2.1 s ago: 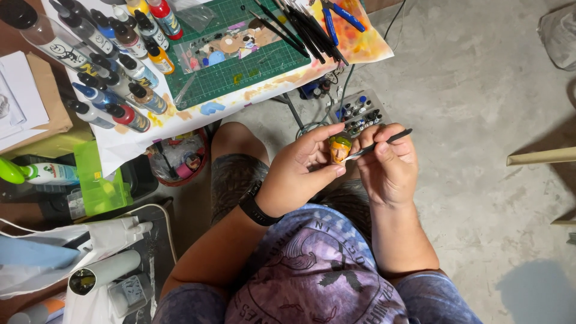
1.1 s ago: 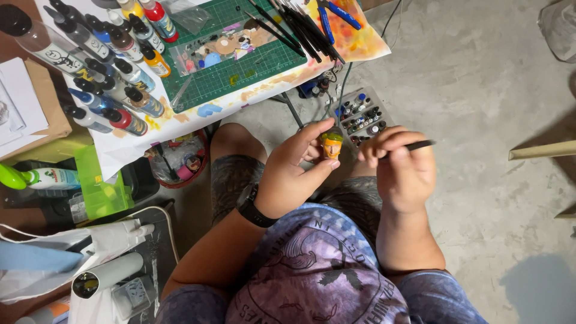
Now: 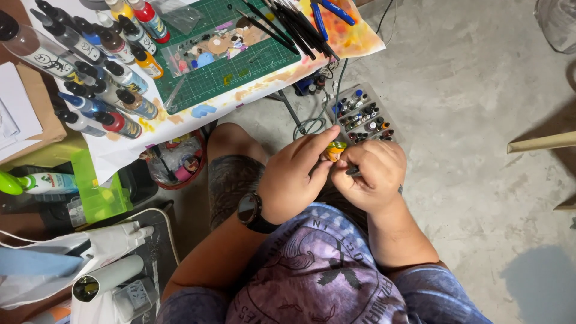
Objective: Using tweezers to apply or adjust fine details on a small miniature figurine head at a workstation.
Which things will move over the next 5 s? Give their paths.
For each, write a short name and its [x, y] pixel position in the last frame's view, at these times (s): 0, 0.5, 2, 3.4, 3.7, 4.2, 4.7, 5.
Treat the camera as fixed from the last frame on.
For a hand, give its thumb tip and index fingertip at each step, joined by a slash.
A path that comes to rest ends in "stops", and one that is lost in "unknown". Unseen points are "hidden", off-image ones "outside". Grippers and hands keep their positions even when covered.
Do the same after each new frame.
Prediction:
small painted figurine head: [336, 150] [335, 150] [334, 151] [323, 150] [322, 148] [318, 146] stops
black tweezers with metal tips: [353, 170] [355, 172] [350, 169] [397, 152] [413, 139] [367, 183] [353, 188] [352, 188]
left hand: [326, 161]/[336, 127] [330, 164]/[333, 125] [334, 170]/[336, 125] [328, 170]/[327, 122] [333, 173]/[323, 122] [332, 168]/[314, 123] [332, 169]/[312, 126] [331, 170]/[311, 128]
right hand: [341, 156]/[344, 161] [340, 158]/[343, 164] [336, 165]/[343, 160] [422, 142]/[388, 141] [454, 143]/[422, 132] [364, 200]/[367, 189] [347, 201]/[350, 192] [345, 199]/[348, 191]

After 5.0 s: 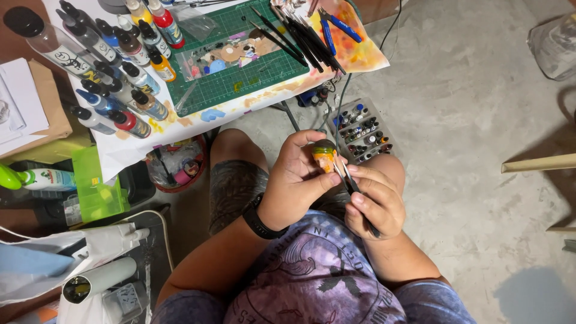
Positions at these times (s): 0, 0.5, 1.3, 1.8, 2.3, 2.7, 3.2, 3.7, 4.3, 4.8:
black tweezers with metal tips: [356, 195] [357, 197] [354, 198] [359, 197] [359, 197] [362, 196] [362, 196] [361, 195] [387, 194] [363, 199]
right hand: [350, 207]/[353, 199] [352, 209]/[354, 200] [348, 211]/[350, 204] [354, 210]/[354, 200] [354, 209]/[355, 200] [359, 209]/[360, 200] [359, 208]/[359, 199] [357, 208]/[358, 201] [383, 209]/[386, 196] [354, 209]/[357, 199]

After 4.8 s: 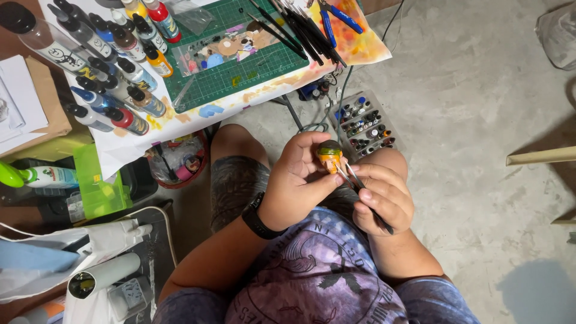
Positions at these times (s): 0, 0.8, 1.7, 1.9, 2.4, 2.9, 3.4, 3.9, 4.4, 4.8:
small painted figurine head: [330, 157] [332, 159] [334, 158] [336, 159] [340, 161] [341, 162] [344, 166] [343, 168] [340, 168] [331, 163]
black tweezers with metal tips: [364, 195] [365, 194] [383, 187] [390, 174] [380, 171] [377, 166] [378, 162] [381, 160] [387, 158] [386, 148]
left hand: [339, 176]/[326, 133] [341, 178]/[327, 136] [341, 177]/[326, 136] [337, 172]/[326, 136] [336, 172]/[336, 143] [334, 168]/[343, 144] [336, 172]/[346, 148] [337, 179]/[344, 144] [343, 187]/[343, 144] [336, 182]/[335, 138]
right hand: [356, 205]/[358, 196] [356, 204]/[359, 195] [372, 199]/[370, 187] [365, 175]/[366, 177] [349, 165]/[360, 175] [351, 162]/[357, 172] [357, 162]/[364, 172] [361, 164]/[372, 171] [364, 163]/[376, 170] [361, 152]/[368, 154]

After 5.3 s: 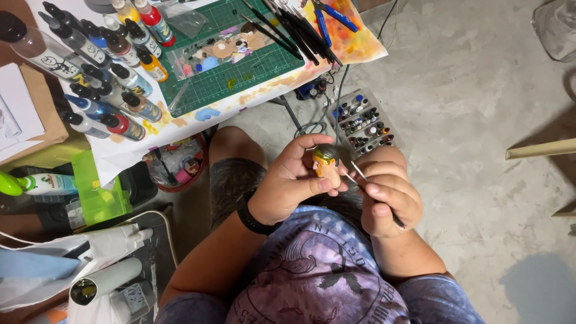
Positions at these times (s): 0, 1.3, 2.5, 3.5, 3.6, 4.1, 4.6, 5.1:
black tweezers with metal tips: [373, 193] [360, 197] stops
right hand: [380, 208]/[368, 189] [353, 206]/[355, 188] stops

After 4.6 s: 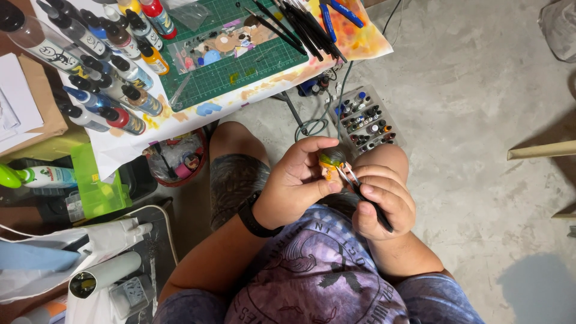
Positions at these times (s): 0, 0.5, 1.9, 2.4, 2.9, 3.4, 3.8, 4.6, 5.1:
small painted figurine head: [331, 164] [331, 164] [339, 170] [343, 171] [343, 179] [343, 176] [342, 172] [345, 175] [345, 176]
black tweezers with metal tips: [364, 196] [366, 197] [383, 181] [376, 181] [368, 186] [394, 173] [385, 174] [378, 174] [390, 172]
left hand: [342, 186]/[334, 139] [341, 185]/[335, 138] [339, 187]/[340, 144] [342, 187]/[344, 145] [338, 193]/[349, 157] [341, 195]/[348, 154] [339, 188]/[344, 147] [339, 190]/[347, 151] [341, 192]/[349, 153]
right hand: [360, 205]/[362, 189] [359, 206]/[359, 190] [352, 185]/[362, 189] [343, 181]/[353, 186] [342, 193]/[350, 195] [370, 182]/[363, 172] [356, 178]/[357, 174] [354, 180]/[356, 180] [366, 180]/[367, 178]

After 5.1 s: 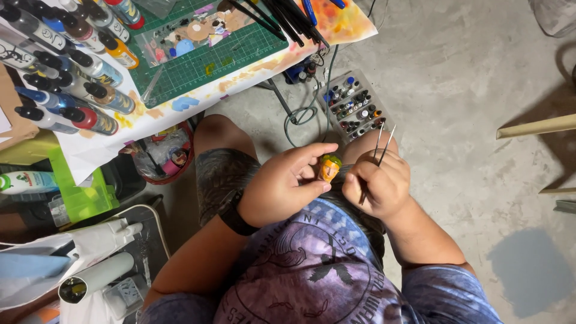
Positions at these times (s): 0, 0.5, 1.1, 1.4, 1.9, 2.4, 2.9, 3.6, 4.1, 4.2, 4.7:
small painted figurine head: [330, 168] [324, 162] [322, 160] [318, 161] [322, 159] [323, 160] stops
black tweezers with metal tips: [375, 162] [382, 179] [368, 189] [371, 177] [368, 171] [370, 171] [371, 171] [369, 173] [367, 172] [367, 171] [368, 166]
left hand: [327, 185]/[333, 144] [326, 183]/[333, 137] [329, 184]/[325, 132] [330, 182]/[320, 131] [330, 181]/[322, 131] [330, 181]/[323, 132] [330, 183]/[323, 134] stops
right hand: [351, 172]/[352, 169] [397, 206]/[377, 176] [362, 200]/[373, 181] [363, 187]/[377, 170] [363, 178]/[371, 164] [363, 176]/[371, 162] [363, 177]/[371, 163] [360, 180]/[367, 168] [360, 179]/[366, 166] [360, 179]/[365, 166] [366, 172]/[368, 160]

